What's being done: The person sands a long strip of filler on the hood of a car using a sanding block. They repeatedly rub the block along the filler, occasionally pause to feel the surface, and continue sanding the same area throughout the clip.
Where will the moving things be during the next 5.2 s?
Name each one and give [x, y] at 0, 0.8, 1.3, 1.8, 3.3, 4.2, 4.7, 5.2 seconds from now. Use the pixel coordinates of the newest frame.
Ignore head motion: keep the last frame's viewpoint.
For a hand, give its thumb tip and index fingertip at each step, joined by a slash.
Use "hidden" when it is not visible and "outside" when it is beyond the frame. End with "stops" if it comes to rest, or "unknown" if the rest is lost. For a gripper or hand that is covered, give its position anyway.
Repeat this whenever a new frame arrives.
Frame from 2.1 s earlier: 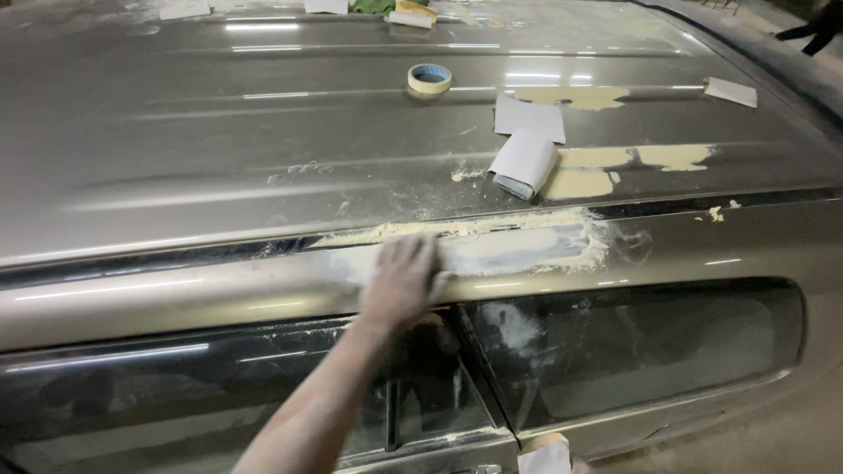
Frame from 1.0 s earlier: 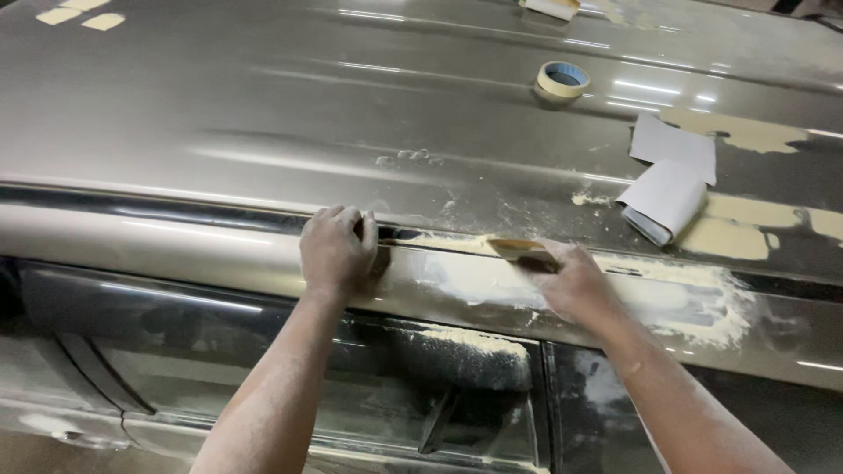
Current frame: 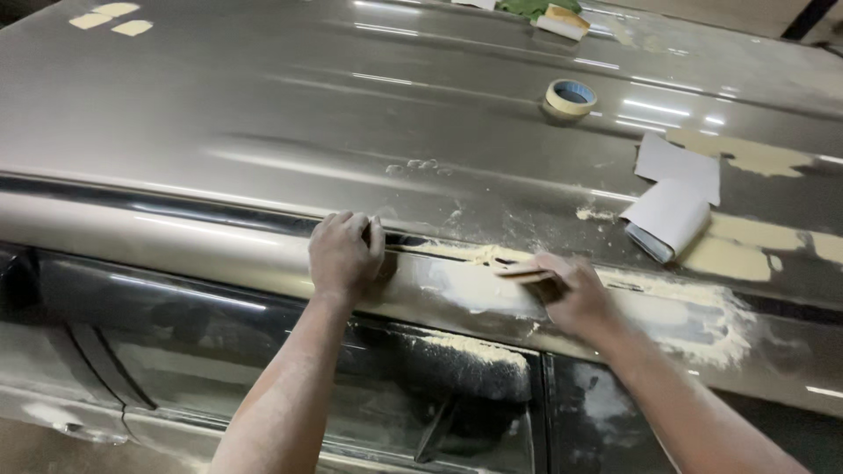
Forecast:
sanding block wrapped in white-backed orange sandpaper: [527, 271] [486, 280] [521, 293] [514, 287] [482, 287] [501, 304] [431, 300] [404, 299]
right hand: [515, 282]/[509, 276] [479, 288]/[481, 277] [505, 300]/[514, 278] [500, 293]/[510, 270] [491, 277]/[500, 269] [488, 302]/[503, 274] [450, 274]/[438, 266] [436, 275]/[428, 272]

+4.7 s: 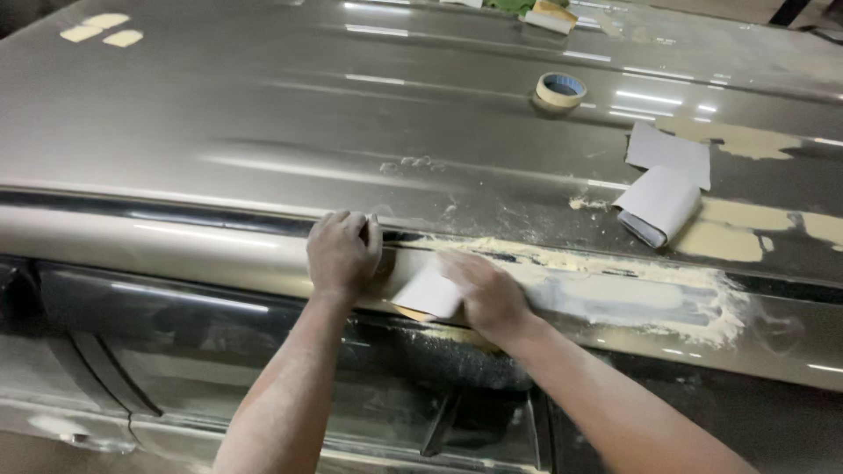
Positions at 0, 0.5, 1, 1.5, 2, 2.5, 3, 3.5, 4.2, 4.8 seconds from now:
sanding block wrapped in white-backed orange sandpaper: [429, 294] [403, 294] [619, 278] [662, 274] [642, 274] [508, 308] [535, 308] [534, 315] [442, 296] [424, 290]
left hand: [373, 218]/[363, 235] [371, 218]/[363, 233] [388, 235]/[377, 239] [602, 334]/[578, 272] [464, 315]/[450, 258] [381, 251]/[370, 250] stops
right hand: [446, 267]/[435, 260] [433, 269]/[425, 266] [611, 288]/[604, 282] [654, 277]/[659, 265] [637, 274]/[639, 261] [536, 287]/[525, 266] [549, 292]/[531, 272] [547, 293]/[532, 277] [472, 292]/[457, 268] [470, 295]/[447, 260]

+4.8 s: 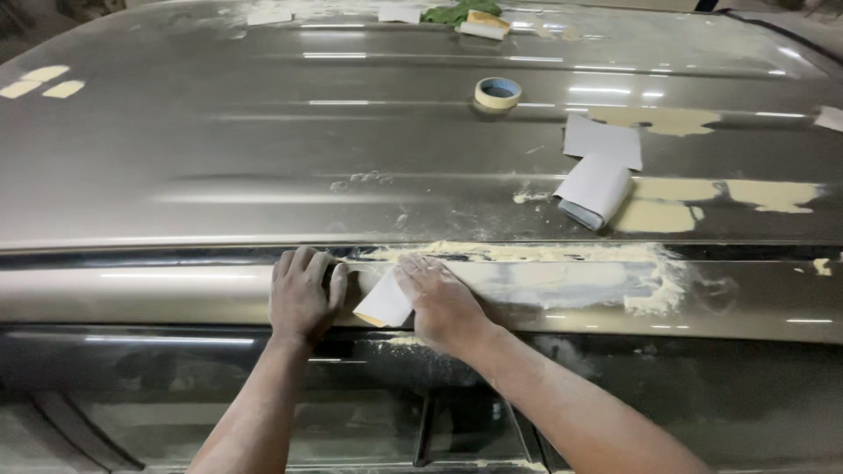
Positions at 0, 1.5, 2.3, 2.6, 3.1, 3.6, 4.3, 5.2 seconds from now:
sanding block wrapped in white-backed orange sandpaper: [387, 299] [388, 345] [504, 308] [399, 297] [624, 389] [638, 387] [566, 276] [549, 276]
left hand: [341, 267]/[334, 265] [339, 268]/[332, 265] [344, 269]/[332, 268] [342, 273]/[331, 258] [558, 335]/[529, 269] [438, 319]/[416, 261] [421, 264]/[413, 249] [365, 241]/[352, 247]
right hand: [432, 298]/[406, 267] [427, 335]/[395, 309] [511, 304]/[503, 270] [437, 316]/[413, 279] [639, 370]/[637, 358] [661, 382]/[657, 393] [535, 285]/[537, 254] [454, 302]/[502, 233]

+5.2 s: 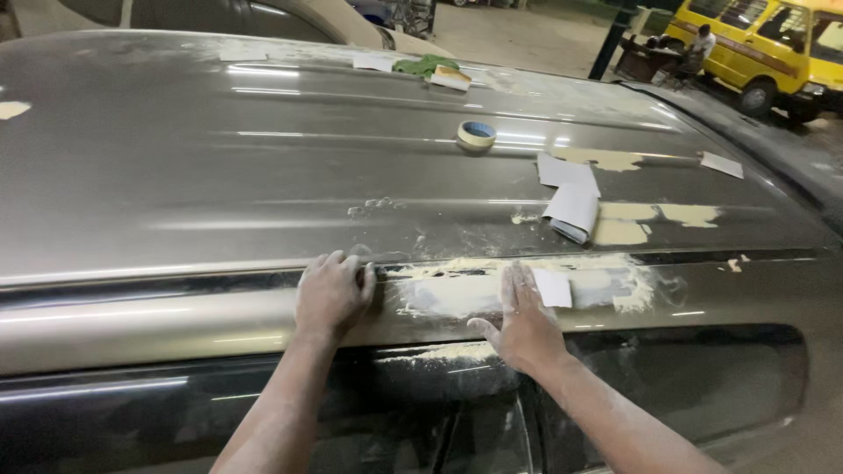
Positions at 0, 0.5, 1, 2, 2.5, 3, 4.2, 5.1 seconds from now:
sanding block wrapped in white-backed orange sandpaper: [544, 288] [513, 294] [477, 307] [456, 305] [537, 288] [534, 306] [529, 328] [552, 304]
right hand: [459, 320]/[500, 254] [434, 328]/[483, 266] [410, 357]/[440, 279] [388, 366]/[420, 288] [459, 328]/[501, 263] [453, 345]/[498, 285] [434, 363]/[481, 296] [466, 319]/[516, 255]

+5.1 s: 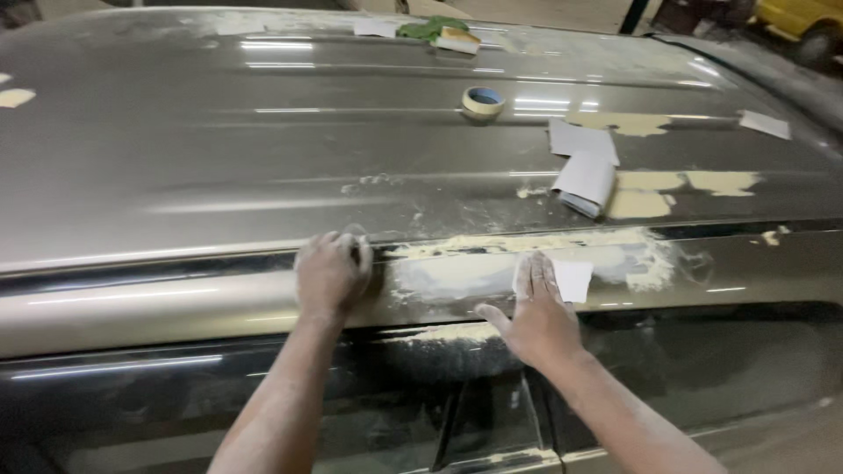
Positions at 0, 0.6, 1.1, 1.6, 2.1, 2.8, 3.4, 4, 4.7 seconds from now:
sanding block wrapped in white-backed orange sandpaper: [561, 280] [486, 273] [472, 294] [458, 257] [461, 259] [527, 269] [427, 280] [503, 276] [603, 270]
left hand: [362, 240]/[351, 251] [363, 237]/[352, 249] [366, 240]/[356, 251] [365, 242]/[358, 246] [366, 238]/[357, 247] [367, 241]/[357, 253] [365, 239]/[355, 249] [366, 241]/[356, 251] [385, 269]/[367, 248]
right hand: [471, 297]/[524, 229] [402, 318]/[466, 263] [404, 343]/[446, 272] [390, 317]/[431, 254] [400, 317]/[436, 248] [434, 312]/[481, 251] [361, 348]/[398, 272] [428, 328]/[470, 257] [552, 308]/[576, 255]

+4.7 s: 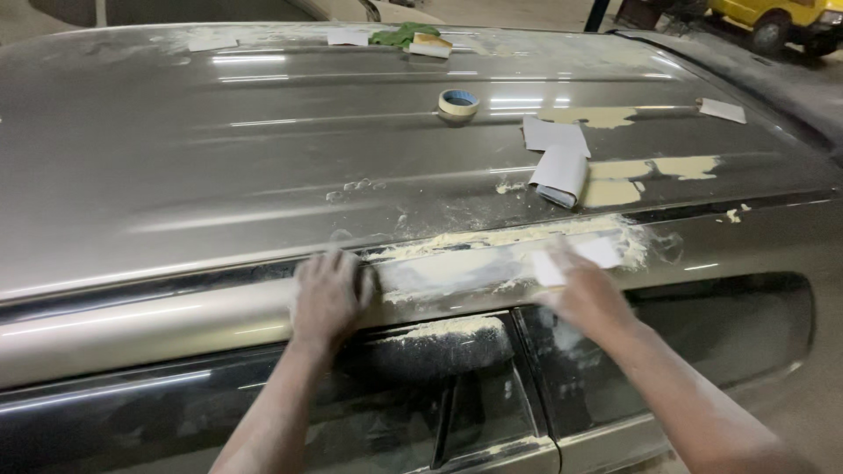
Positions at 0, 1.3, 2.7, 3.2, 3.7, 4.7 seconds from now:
sanding block wrapped in white-backed orange sandpaper: [580, 258] [692, 345] [541, 259] [544, 255] hidden hidden
left hand: [370, 272]/[351, 253] [408, 303]/[364, 265] [554, 268]/[549, 234] [549, 281]/[552, 244] [549, 287]/[553, 248] [438, 310]/[440, 256]
right hand: [534, 298]/[553, 245] [708, 341]/[703, 338] [605, 214]/[627, 197] [607, 216]/[623, 198] [619, 220]/[627, 209] [633, 235]/[635, 230]

